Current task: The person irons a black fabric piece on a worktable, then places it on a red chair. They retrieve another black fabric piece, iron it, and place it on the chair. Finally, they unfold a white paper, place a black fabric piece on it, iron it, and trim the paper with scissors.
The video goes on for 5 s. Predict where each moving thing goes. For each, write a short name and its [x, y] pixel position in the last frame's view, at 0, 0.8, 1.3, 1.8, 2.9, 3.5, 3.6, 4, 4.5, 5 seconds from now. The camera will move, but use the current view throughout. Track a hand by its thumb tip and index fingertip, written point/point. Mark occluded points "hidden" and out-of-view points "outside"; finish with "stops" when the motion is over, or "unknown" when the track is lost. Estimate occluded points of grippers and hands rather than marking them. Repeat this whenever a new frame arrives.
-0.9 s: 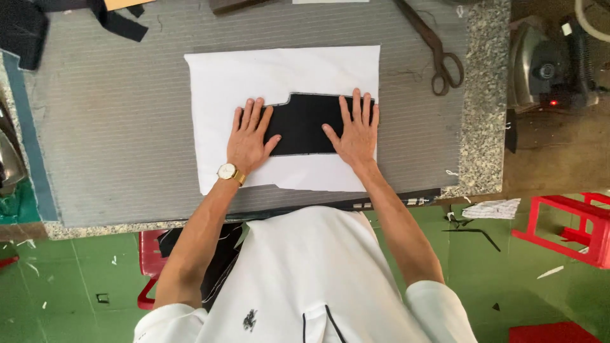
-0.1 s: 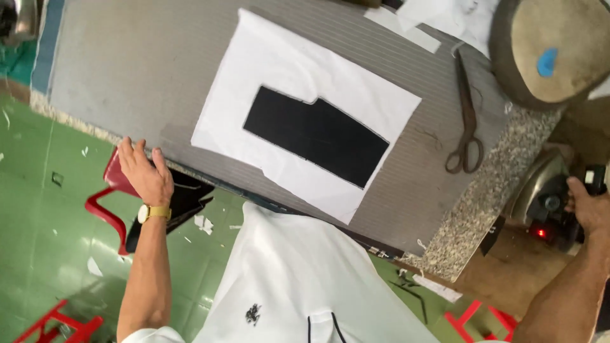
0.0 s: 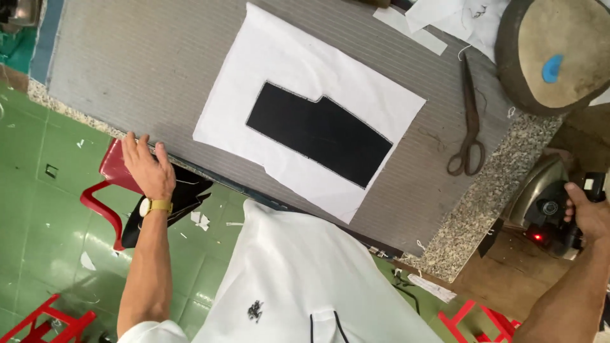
steam iron with black handle: [551, 207] [296, 149] [344, 142] [290, 127] [384, 194] [410, 208] [410, 206] [402, 209] [480, 260] [558, 197]
left hand: [158, 144]/[146, 135] [163, 74]/[150, 63] [160, 73]/[149, 63] [162, 75]/[149, 63] [157, 73]/[150, 61] [186, 49]/[183, 38] [205, 39]/[204, 29] [238, 19]/[238, 10] [165, 106]/[161, 97] [258, 227]/[254, 220]
right hand: [567, 181]/[567, 203] [287, 132]/[316, 127] [359, 118]/[377, 124] [291, 113]/[313, 111] [401, 168]/[407, 182] [427, 182]/[436, 200] [422, 182]/[432, 200] [411, 189]/[421, 206] [499, 233]/[503, 250] [590, 169]/[588, 186]

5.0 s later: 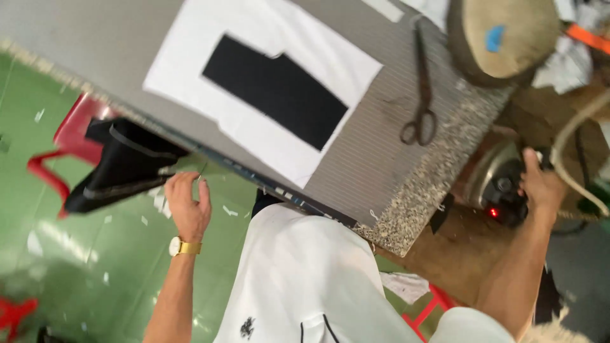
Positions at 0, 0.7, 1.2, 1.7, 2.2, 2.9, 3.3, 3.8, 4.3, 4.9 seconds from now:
large dark tailor's scissors: [422, 92] [425, 90] [432, 97] [376, 201] [350, 194] [346, 189] [343, 187] [330, 178] [308, 166] [280, 153]
left hand: [203, 181]/[201, 174] [237, 192]/[236, 186] [287, 190]/[294, 190] [300, 189]/[305, 189] [307, 183]/[314, 189] [303, 177]/[307, 183] [303, 178]/[307, 184] [303, 179]/[306, 185] [301, 182]/[304, 188] [297, 183]/[297, 194]
right hand: [529, 151]/[529, 168] [399, 139]/[400, 128] [427, 140]/[433, 116] [397, 219]/[382, 215] [367, 214]/[361, 205] [360, 212]/[360, 198] [352, 212]/[353, 198] [338, 199]/[339, 191] [315, 185]/[318, 183] [280, 170]/[283, 172]

